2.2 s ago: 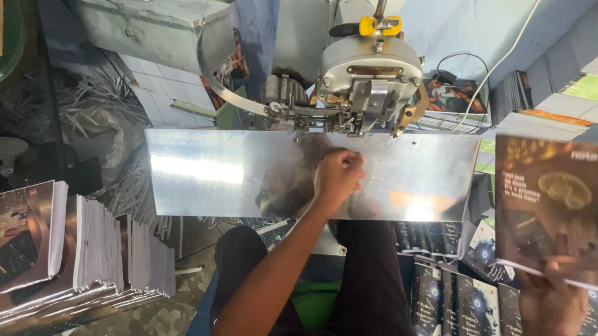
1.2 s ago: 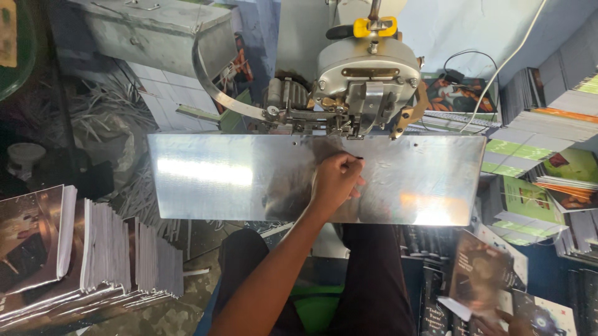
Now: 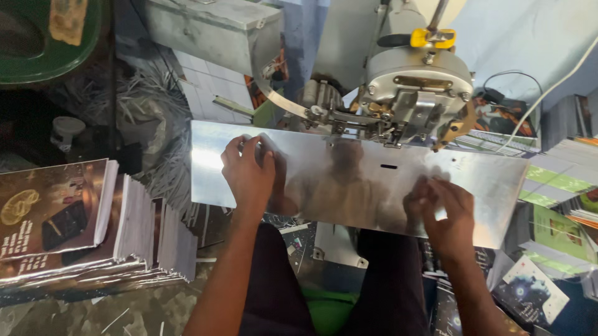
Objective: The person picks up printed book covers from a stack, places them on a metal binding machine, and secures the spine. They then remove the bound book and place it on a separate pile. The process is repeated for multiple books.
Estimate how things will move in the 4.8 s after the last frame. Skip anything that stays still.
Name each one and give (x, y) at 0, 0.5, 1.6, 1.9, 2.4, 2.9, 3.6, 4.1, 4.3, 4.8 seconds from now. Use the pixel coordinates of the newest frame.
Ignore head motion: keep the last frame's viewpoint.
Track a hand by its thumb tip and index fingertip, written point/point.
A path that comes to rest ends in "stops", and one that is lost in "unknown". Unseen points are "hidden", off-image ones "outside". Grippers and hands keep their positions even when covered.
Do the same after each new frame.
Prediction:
brown noteX notebook: (52, 207) (52, 207) (52, 207) (39, 202) (45, 204) (47, 201) (59, 211) (89, 234) (101, 236) (120, 236)
left hand: (269, 154)/(257, 138) (240, 161)/(225, 144) (54, 216)/(33, 227) (65, 214)/(14, 243) (72, 218)/(6, 259) (75, 217)/(27, 245) (82, 224)/(69, 224) (120, 241)/(107, 236) (133, 245)/(123, 240) (127, 268)/(127, 266)
right hand: (427, 201)/(433, 181) (322, 181)/(320, 157) (248, 149)/(253, 121) (249, 149)/(253, 121) (248, 149)/(252, 120) (247, 148)/(251, 120) (246, 148)/(251, 119) (180, 219)/(191, 190) (164, 224)/(173, 225) (167, 232)/(167, 227)

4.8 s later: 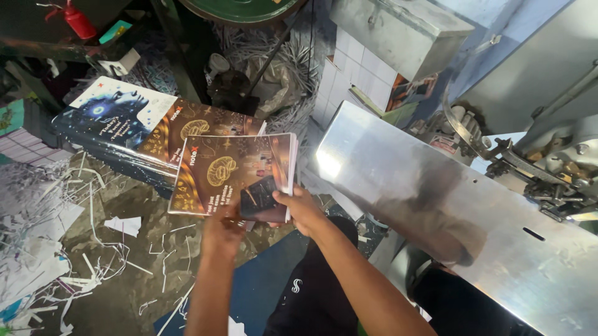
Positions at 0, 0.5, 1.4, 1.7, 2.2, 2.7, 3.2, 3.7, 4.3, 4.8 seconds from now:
brown noteX notebook: (234, 176) (265, 161) (308, 166) (314, 163) (309, 159) (305, 154) (330, 128) (363, 148) (368, 163) (370, 167)
left hand: (228, 205)/(226, 203) (202, 149)/(185, 130) (260, 130)/(256, 116) (250, 153)/(254, 145) (261, 177)/(261, 165) (246, 160)/(248, 152) (241, 72)/(269, 104) (306, 93)/(310, 91) (329, 113)/(329, 105) (328, 114)/(331, 107)
right hand: (275, 193)/(273, 187) (315, 183)/(309, 169) (362, 193)/(355, 178) (372, 192)/(366, 177) (375, 191)/(378, 163) (375, 214)/(365, 200) (392, 190)/(388, 169) (427, 163)/(420, 154) (435, 167)/(427, 161) (438, 169)/(429, 163)

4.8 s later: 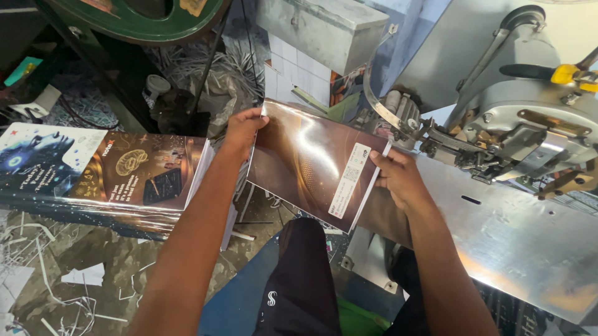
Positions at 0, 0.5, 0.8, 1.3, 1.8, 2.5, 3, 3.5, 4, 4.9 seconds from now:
brown noteX notebook: (316, 164) (321, 165) (334, 172) (359, 182) (398, 196) (416, 202) (420, 207) (449, 218) (466, 224) (512, 246)
left hand: (266, 119)/(268, 112) (276, 121)/(274, 120) (287, 123)/(283, 124) (312, 133)/(304, 135) (347, 147)/(338, 148) (370, 154)/(360, 156) (372, 157)/(360, 158) (398, 166)/(385, 169) (410, 172)/(398, 177) (452, 187)/(440, 190)
right hand: (374, 155)/(367, 150) (384, 157)/(390, 177) (396, 162)/(401, 180) (427, 174)/(429, 191) (473, 188)/(478, 200) (497, 205)/(513, 181) (499, 206)/(515, 183) (532, 218)/(551, 199) (548, 225)/(568, 206) (491, 209)/(515, 181)

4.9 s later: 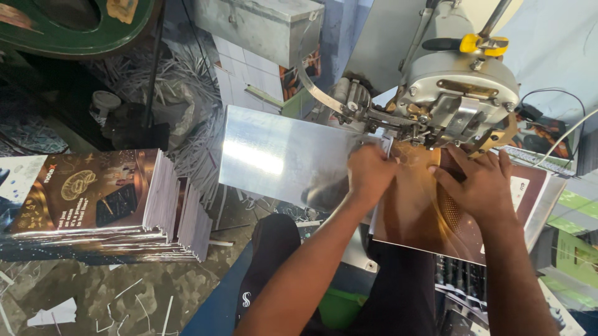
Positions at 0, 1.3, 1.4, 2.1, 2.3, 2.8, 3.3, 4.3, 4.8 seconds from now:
brown noteX notebook: (453, 203) (488, 211) (504, 217) hidden hidden outside outside outside outside
left hand: (397, 158)/(388, 163) (423, 178)/(406, 179) (435, 185)/(413, 177) outside/(590, 264) outside outside (550, 224)/(539, 228) (457, 200)/(455, 204) (444, 199)/(448, 191)
right hand: (431, 173)/(449, 145) (491, 194)/(500, 153) (503, 199)/(515, 159) outside outside outside outside outside (573, 283)/outside

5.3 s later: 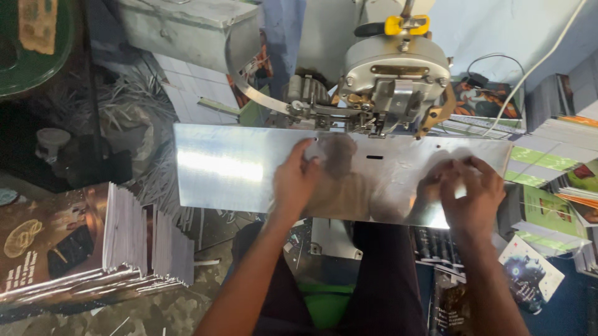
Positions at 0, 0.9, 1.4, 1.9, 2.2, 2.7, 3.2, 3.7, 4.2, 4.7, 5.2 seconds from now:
long blue and brown double-cover book: (11, 245) (11, 245) (11, 245) (11, 245) (11, 245) outside outside outside outside outside outside
left hand: (315, 162)/(309, 144) (239, 155)/(230, 138) (238, 161)/(224, 141) (136, 218)/(130, 204) (110, 264)/(90, 234) (94, 263)/(87, 245) (90, 258)/(88, 242) (114, 261)/(106, 244) (105, 224)/(106, 211) (101, 199)/(104, 178) (89, 201)/(74, 190)
right hand: (447, 181)/(455, 164) (300, 160)/(287, 141) (249, 140)/(258, 123) (250, 140)/(258, 124) (247, 141)/(255, 124) (250, 140)/(257, 124) (234, 147)/(232, 126) (144, 229)/(146, 240) (153, 229)/(154, 219) (154, 228)/(150, 222) (151, 228)/(155, 199)

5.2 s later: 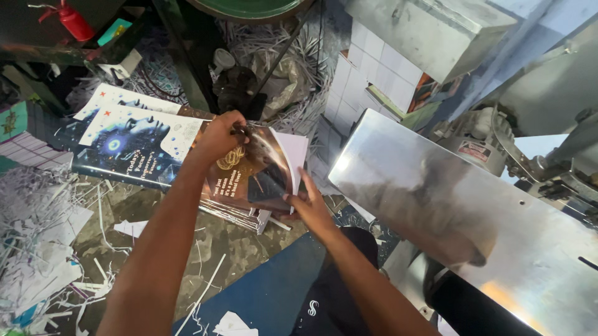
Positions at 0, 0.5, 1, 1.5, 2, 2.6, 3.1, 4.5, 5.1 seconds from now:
long blue and brown double-cover book: (190, 156) (188, 156) (203, 167) (237, 171) (263, 176) (304, 126) (303, 106) (377, 160) (390, 170)
left hand: (248, 141)/(243, 126) (239, 141)/(234, 127) (261, 152)/(259, 134) (226, 97)/(208, 112) (186, 79)/(177, 88) (132, 112)/(142, 79) (157, 40)/(151, 24) (287, 65)/(287, 53) (302, 75)/(297, 63)
right hand: (288, 197)/(298, 169) (280, 197)/(279, 187) (291, 219)/(286, 223) (350, 241)/(343, 249) (400, 251)/(389, 258) (449, 205)/(442, 213) (454, 162)/(440, 166) (537, 201)/(524, 229) (556, 218)/(543, 244)

